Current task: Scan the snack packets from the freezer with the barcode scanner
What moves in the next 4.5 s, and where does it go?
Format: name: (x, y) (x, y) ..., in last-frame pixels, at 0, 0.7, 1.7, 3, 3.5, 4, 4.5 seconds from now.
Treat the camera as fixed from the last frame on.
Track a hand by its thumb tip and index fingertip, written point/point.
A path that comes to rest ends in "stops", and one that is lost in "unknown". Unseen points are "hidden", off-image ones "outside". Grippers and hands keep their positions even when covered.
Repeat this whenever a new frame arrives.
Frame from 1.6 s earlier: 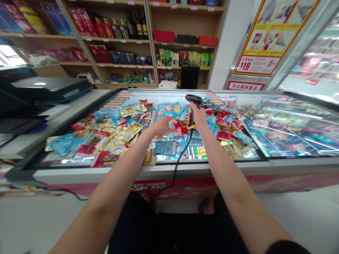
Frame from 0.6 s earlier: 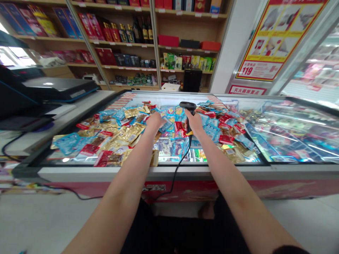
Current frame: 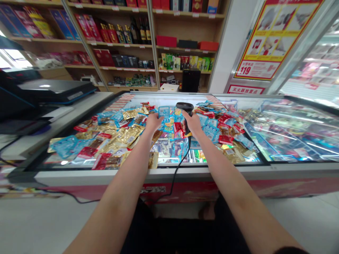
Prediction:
large blue snack packet: (166, 113) (166, 113) hidden (180, 118) stops

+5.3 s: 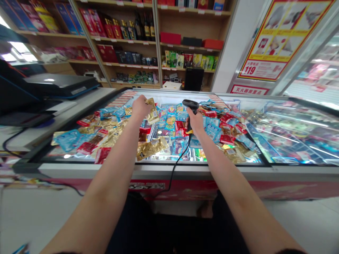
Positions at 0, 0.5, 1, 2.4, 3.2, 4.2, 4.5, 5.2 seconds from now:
black handheld barcode scanner: (190, 113) (188, 113) (186, 115) (186, 115) (189, 114) (198, 110) (193, 112) (191, 113)
gold foil snack packet: (151, 109) (165, 106) (164, 106) (164, 105) (167, 102) (189, 116) (196, 112) (196, 112)
gold foil snack packet: (155, 147) (155, 147) (155, 147) (155, 147) (155, 147) (155, 147) (155, 147) (161, 132)
left hand: (150, 108)/(148, 103) (160, 106)/(156, 105) (160, 105)/(156, 104) (159, 106)/(154, 105) (165, 107)/(158, 105) (184, 120)/(184, 117) (178, 129)/(178, 124) (160, 139)/(159, 131)
right hand: (185, 105)/(189, 113) (184, 107)/(186, 114) (182, 108)/(185, 116) (181, 109)/(184, 116) (184, 107)/(187, 115) (195, 100)/(196, 110) (188, 103)/(191, 112) (186, 107)/(190, 113)

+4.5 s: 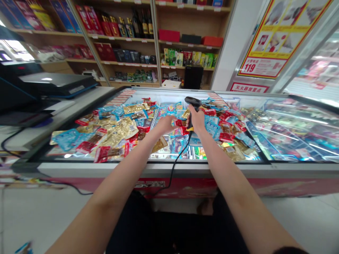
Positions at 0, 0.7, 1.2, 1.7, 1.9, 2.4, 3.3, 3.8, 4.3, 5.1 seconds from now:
black handheld barcode scanner: (192, 110) (190, 112) (188, 112) (184, 114) (182, 116) (182, 116) (198, 108) (210, 103) (196, 108) (177, 116)
gold foil snack packet: (160, 145) (161, 130) (166, 114) (160, 109) (160, 108) (159, 109) (179, 107) (199, 107) (189, 113) (189, 113)
left hand: (177, 128)/(177, 123) (159, 137)/(158, 130) (161, 120)/(162, 114) (160, 112)/(158, 108) (160, 111)/(158, 107) (158, 110)/(157, 106) (174, 109)/(169, 107) (195, 113)/(194, 112) (169, 113)/(172, 109) unknown
right hand: (187, 101)/(190, 110) (185, 105)/(189, 111) (182, 106)/(187, 113) (178, 111)/(182, 117) (177, 112)/(181, 119) (176, 112)/(181, 119) (194, 99)/(196, 108) (197, 96)/(198, 103) (192, 102)/(194, 109) (173, 111)/(175, 116)

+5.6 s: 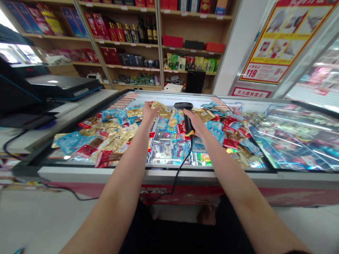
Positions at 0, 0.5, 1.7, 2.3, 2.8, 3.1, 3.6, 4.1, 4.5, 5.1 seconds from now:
black handheld barcode scanner: (186, 115) (189, 115) (197, 110) (195, 111) (183, 119) (179, 122) (175, 120) stops
gold foil snack packet: (160, 109) (168, 109) (179, 110) (187, 114) (189, 118) stops
left hand: (160, 109)/(154, 106) (164, 109)/(160, 107) (176, 113)/(173, 105) (181, 121)/(181, 119) (145, 118)/(139, 112) (146, 124)/(133, 117) (152, 116)/(151, 114) (154, 115)/(154, 112) stops
right hand: (183, 110)/(184, 115) (186, 107)/(186, 115) (195, 99)/(195, 110) (191, 102)/(193, 112) (179, 113)/(181, 120) (174, 116)/(176, 123) (170, 116)/(173, 122) stops

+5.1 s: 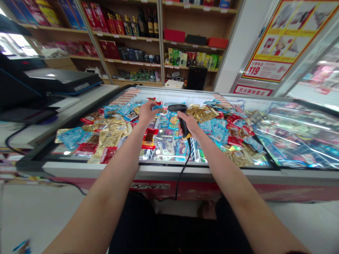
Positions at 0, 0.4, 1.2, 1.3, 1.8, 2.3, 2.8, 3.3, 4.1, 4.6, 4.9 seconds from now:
black handheld barcode scanner: (181, 117) (184, 115) (206, 109) (209, 108) (200, 110) (174, 117) (175, 120) (178, 116) stops
small blue snack packet: (159, 109) (160, 109) (193, 113) stops
gold foil snack packet: hidden hidden (143, 109) (143, 109) (143, 109) (146, 108) (149, 107) (157, 107) stops
left hand: (158, 110)/(158, 108) (159, 110)/(157, 108) (191, 115)/(187, 113) (191, 118)/(190, 115) (177, 113)/(177, 111) (148, 109)/(139, 105) (147, 113)/(141, 108) (152, 105)/(150, 103) (156, 108)/(154, 106) stops
right hand: (176, 110)/(178, 119) (179, 107)/(181, 116) (203, 99)/(203, 108) (207, 98)/(206, 108) (197, 102)/(197, 110) (167, 112)/(172, 119) (169, 114)/(174, 121) (172, 110)/(176, 117) stops

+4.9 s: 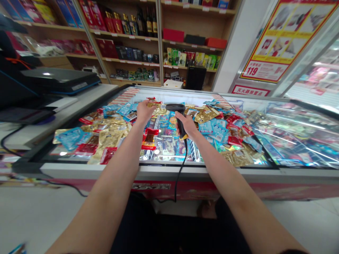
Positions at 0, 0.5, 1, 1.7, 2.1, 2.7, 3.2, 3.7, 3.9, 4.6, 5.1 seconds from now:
black handheld barcode scanner: (179, 117) (181, 117) (201, 112) (209, 112) (200, 112) (187, 114) (189, 115) (190, 116) (189, 117) stops
gold foil snack packet: (159, 109) (160, 109) (183, 106) (197, 115) (190, 116) (204, 114) stops
red snack packet with clear window: hidden hidden (155, 102) (155, 102) (155, 102) (158, 107) (159, 110) (163, 111) (165, 110) (171, 103) (172, 103)
left hand: (155, 108)/(153, 106) (156, 108)/(155, 106) (176, 109)/(173, 105) (195, 120)/(195, 117) (183, 115)/(183, 112) unknown
right hand: (173, 110)/(176, 119) (175, 110)/(178, 118) (199, 104)/(200, 112) (208, 103)/(208, 112) (197, 103)/(198, 112) (182, 113)/(185, 117) (184, 113)/(188, 118) (184, 113)/(189, 119) (183, 112)/(187, 119) (184, 113)/(187, 121) (184, 114)/(187, 123)

